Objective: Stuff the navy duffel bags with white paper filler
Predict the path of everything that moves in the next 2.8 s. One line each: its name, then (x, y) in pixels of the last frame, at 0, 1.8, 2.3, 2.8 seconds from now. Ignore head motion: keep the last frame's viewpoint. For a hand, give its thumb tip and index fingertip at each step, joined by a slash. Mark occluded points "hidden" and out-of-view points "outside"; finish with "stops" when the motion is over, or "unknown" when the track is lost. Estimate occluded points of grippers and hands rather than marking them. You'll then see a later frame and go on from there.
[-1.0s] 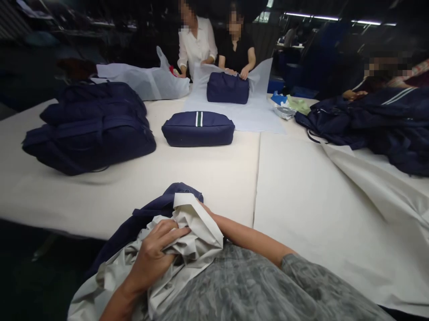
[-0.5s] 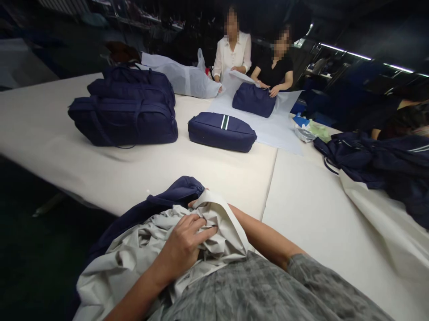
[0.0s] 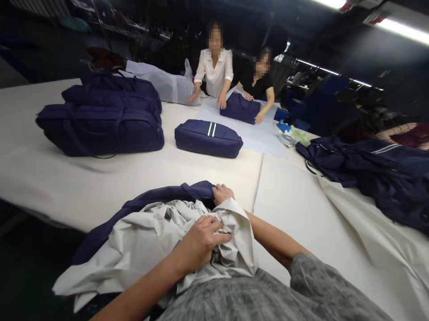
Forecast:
navy duffel bag: (147, 207) (198, 181) (192, 180) (194, 190)
crumpled white paper filler: (161, 248) hidden hidden (186, 176)
right hand: (214, 195)/(210, 190) (225, 162)/(227, 150) (228, 190)/(228, 191) (239, 188)/(240, 188)

